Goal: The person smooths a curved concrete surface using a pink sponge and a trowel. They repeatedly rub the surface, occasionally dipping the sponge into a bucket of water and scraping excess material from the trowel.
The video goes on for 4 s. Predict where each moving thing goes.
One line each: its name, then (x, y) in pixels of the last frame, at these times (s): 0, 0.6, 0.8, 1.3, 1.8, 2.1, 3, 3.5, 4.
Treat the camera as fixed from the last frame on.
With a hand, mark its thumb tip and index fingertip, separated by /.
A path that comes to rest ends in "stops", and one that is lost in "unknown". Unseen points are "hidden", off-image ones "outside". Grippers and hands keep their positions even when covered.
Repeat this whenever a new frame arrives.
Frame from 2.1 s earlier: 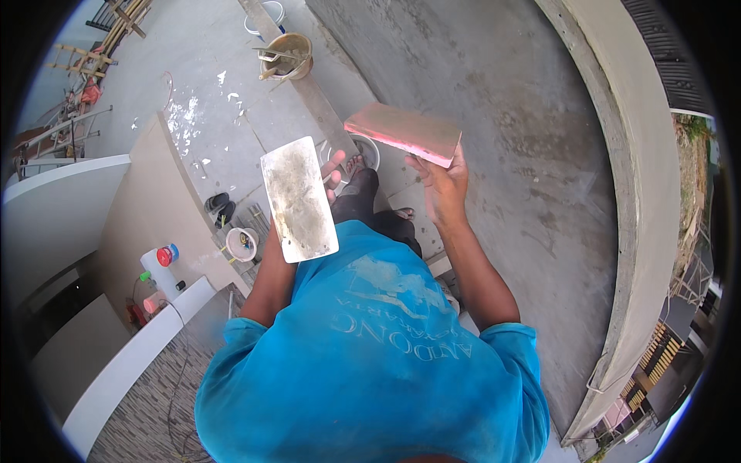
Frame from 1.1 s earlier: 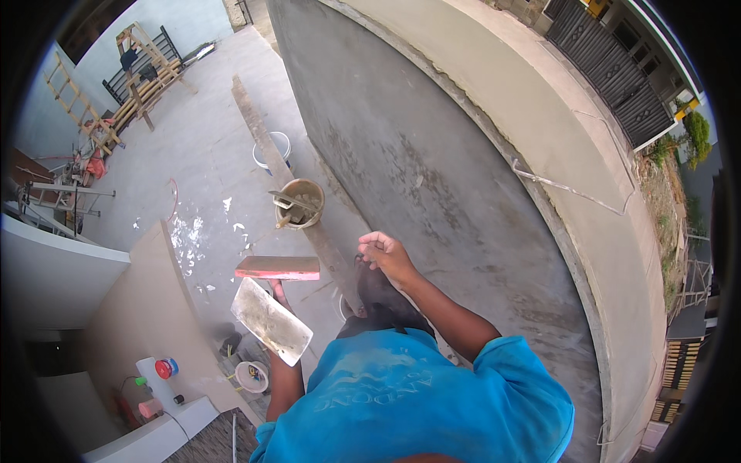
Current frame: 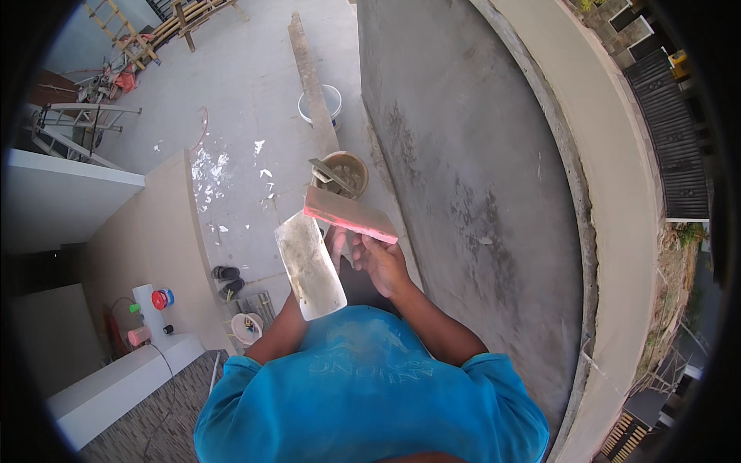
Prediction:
pink sponge float: (351, 215) (297, 234) (299, 249) (304, 258) (305, 263) (308, 264) (307, 262) (307, 262) (301, 245)
white rectangular plastering trowel: (309, 265) (283, 271) (285, 282) (289, 280) (291, 281) (293, 282) (293, 280) (293, 280) (293, 270)
long gray cement-covered float: (332, 176) (332, 176) (332, 176) (332, 176) (332, 169) (347, 163) stops
wooden-handled mason's trowel: (320, 189) (320, 189) (320, 189) (320, 189) (320, 189) (320, 189) (345, 183) stops
left hand: (298, 241)/(314, 219) (271, 257)/(280, 243) (295, 267)/(288, 258) (303, 267)/(288, 258) (302, 270)/(286, 264) (305, 270)/(288, 264) (301, 268)/(290, 265) (305, 270)/(290, 264) (280, 258)/(288, 253)
right hand: (364, 235)/(359, 231) (375, 245)/(372, 247) (339, 222)/(339, 225) (320, 204)/(329, 211) (338, 180)/(340, 180) (349, 169)/(354, 169) (354, 198)/(362, 197) (348, 201)/(350, 202) (360, 196)/(362, 192)

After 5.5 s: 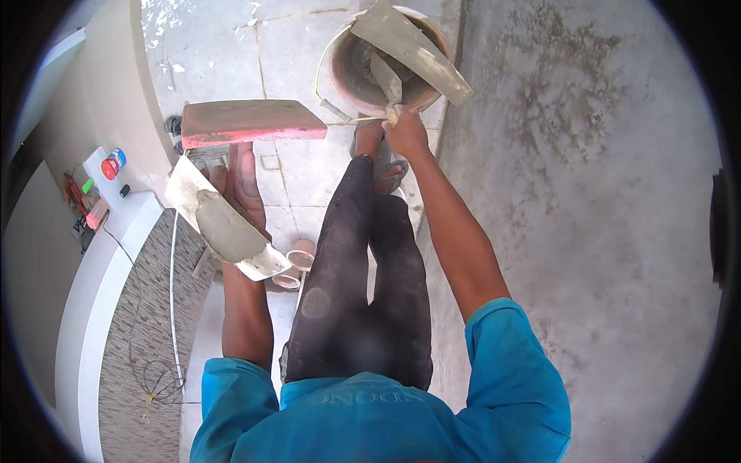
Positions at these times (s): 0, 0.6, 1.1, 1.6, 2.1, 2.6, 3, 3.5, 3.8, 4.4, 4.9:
pink sponge float: (252, 122) (257, 183) (335, 194) (502, 375) (493, 427) (489, 394) (487, 374) (479, 380) (446, 389) (405, 397) (418, 376)
white rectangular plastering trowel: (227, 222) (229, 271) (246, 295) (352, 428) (458, 446) (468, 424) (502, 391) (505, 402) (470, 414) (430, 422) (451, 416)
mortar bucket with yellow handle: (387, 63) (393, 57) (430, 127) (451, 260) (413, 274) (387, 323) (353, 339) (300, 328) (296, 332) (360, 364) (369, 362)
long gray cement-covered float: (411, 51) (411, 51) (455, 129) (455, 254) (426, 264) (384, 312) (328, 316) (269, 297) (268, 301) (350, 334) (356, 330)
wooden-handled mason's trowel: (390, 95) (383, 83) (384, 155) (384, 211) (384, 251) (361, 286) (332, 291) (278, 276) (279, 282) (348, 323) (348, 325)
left hand: (210, 173)/(215, 151) (246, 210)/(240, 217) (247, 247)/(265, 235) (428, 418)/(450, 391) (502, 437)/(507, 430) (517, 412)/(507, 401) (539, 375)/(519, 384) (525, 386)/(504, 392) (489, 400)/(470, 405) (446, 416)/(417, 393) (468, 402)/(441, 372)
right hand: (384, 126)/(398, 110) (331, 106)/(348, 97) (410, 134)/(410, 139) (434, 225)/(429, 224) (404, 251)/(408, 245) (381, 297)/(376, 296) (333, 316)/(331, 310) (279, 302)/(278, 296) (277, 298)/(275, 293) (344, 319)/(343, 315) (363, 314)/(364, 310)

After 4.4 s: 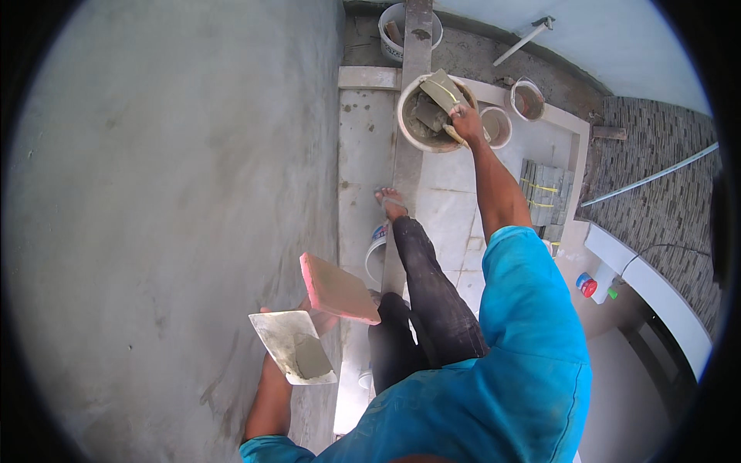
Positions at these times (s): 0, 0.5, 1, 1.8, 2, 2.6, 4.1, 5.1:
pink sponge float: (338, 291) (333, 312) (333, 281) (343, 221) (303, 283) (307, 203) (253, 337) hidden
white rectangular plastering trowel: (293, 346) (288, 364) (292, 346) (288, 344) (297, 308) (296, 305) (290, 320) (338, 338)
mortar bucket with yellow handle: (437, 112) (420, 77) (411, 85) stops
long gray cement-covered float: (447, 95) (435, 64) (420, 67) stops
wooden-handled mason's trowel: (445, 125) (447, 85) (430, 87) stops
left hand: (254, 309)/(319, 289) (259, 333)/(305, 309) (257, 308)/(300, 277) (253, 334)/(270, 305) (257, 308)/(280, 280) (245, 302)/(260, 271) (262, 338)/(250, 303) (318, 352)/(310, 335)
right hand: (451, 113)/(450, 114) (421, 91)/(418, 92) (387, 237)/(383, 226) (376, 261)/(357, 166) (350, 313)/(293, 235) (342, 201)/(291, 183) (252, 300)/(228, 354) unknown

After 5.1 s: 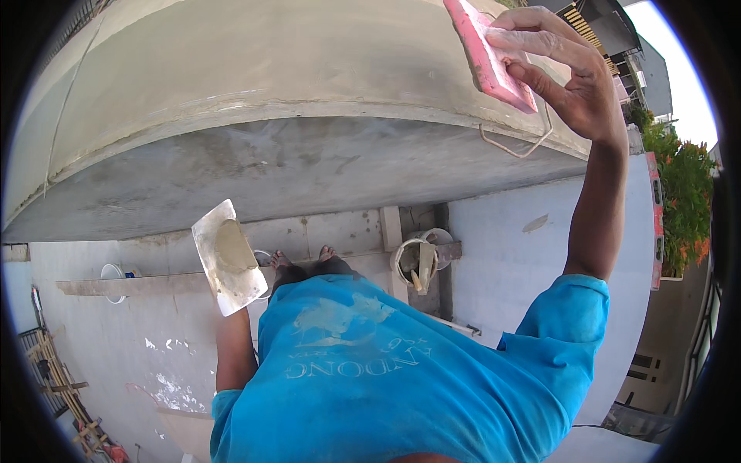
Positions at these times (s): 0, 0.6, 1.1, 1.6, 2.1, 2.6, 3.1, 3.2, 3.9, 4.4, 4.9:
pink sponge float: (490, 56) (386, 57) (408, 66) (462, 83) (464, 83) (418, 63) (373, 84) (381, 68) (420, 30) (385, 22) (333, 33)
white rectangular plastering trowel: (228, 257) (237, 274) (230, 271) (227, 271) (224, 273) (223, 279) (220, 270) (219, 265) (225, 264) stops
left hand: (209, 239)/(220, 227) (218, 264)/(224, 249) (210, 254)/(218, 243) (207, 253)/(215, 239) (202, 255)/(210, 240) (202, 255)/(204, 243) (201, 253)/(205, 239) (202, 250)/(209, 234) (208, 249)/(212, 236) (207, 259)/(208, 247) (201, 256)/(203, 243)
right hand: (515, 75)/(494, 42) (405, 53)/(370, 53) (401, 48)/(374, 36) (447, 68)/(419, 57) (447, 60)/(430, 51) (395, 47)/(381, 36) (386, 71)/(367, 60) (399, 52)/(385, 43) (406, 8)/outside (376, 4)/(368, 1) (329, 17)/(322, 13)

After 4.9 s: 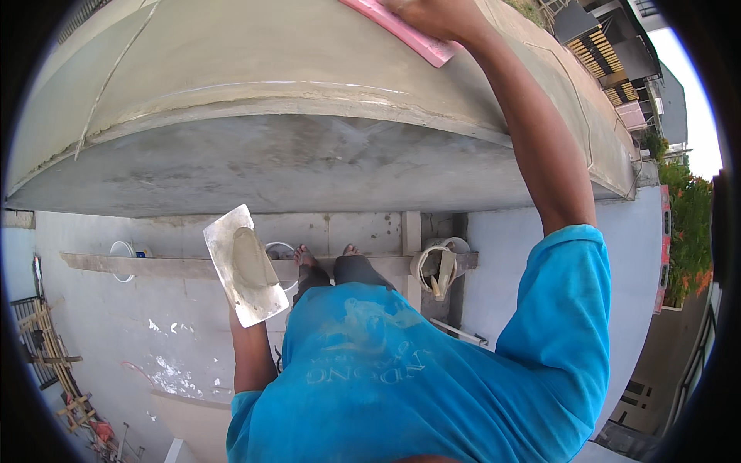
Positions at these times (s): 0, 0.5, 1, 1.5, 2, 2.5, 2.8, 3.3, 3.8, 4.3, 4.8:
pink sponge float: (403, 28) (422, 87) (477, 77) (447, 80) (501, 95) (525, 102) (486, 106) (546, 99) (516, 91) (555, 124) (532, 112)
left hand: (223, 249)/(225, 236) (220, 244)/(220, 232) (221, 242)/(224, 230) (224, 236)/(230, 220) (230, 237)/(228, 226) (219, 248)/(235, 232) (223, 247)/(245, 229) (236, 243)/(260, 228) (229, 240)/(249, 226) stops
right hand: (401, 9)/(391, 3) (437, 58)/(420, 49) (459, 59)/(444, 50) (478, 75)/(463, 65) (495, 84)/(485, 77) (509, 86)/(497, 78) (498, 91)/(481, 82) (533, 79)/(523, 69) (537, 88)/(526, 78) (540, 111)/(532, 100) (549, 108)/(540, 98)

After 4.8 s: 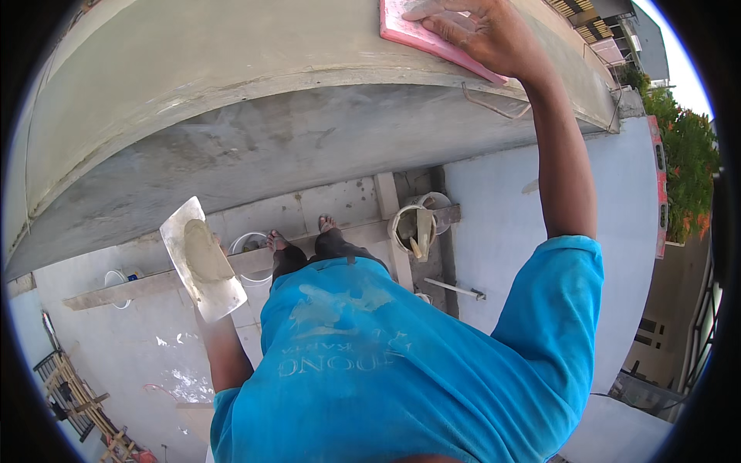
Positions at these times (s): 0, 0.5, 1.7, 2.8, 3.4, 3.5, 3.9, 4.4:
pink sponge float: (438, 37) (462, 32) (307, 33) (276, 213) (474, 37) (458, 33) (483, 50) (465, 71)
white rectangular plastering trowel: (203, 259) (205, 268) (208, 264) (257, 231) (209, 261) (211, 260) stops
left hand: (182, 248)/(198, 230) (178, 254)/(192, 234) (181, 254)/(191, 237) (209, 216)/(229, 194) (186, 237)/(195, 222) (188, 236)/(196, 222) stops
right hand: (460, 27)/(444, 18) (441, 2)/outside (325, 17)/(300, 18) (316, 197)/(273, 212) (482, 27)/(457, 11) (459, 25)/(437, 14) (464, 22)/(447, 14) (440, 28)/(427, 22)

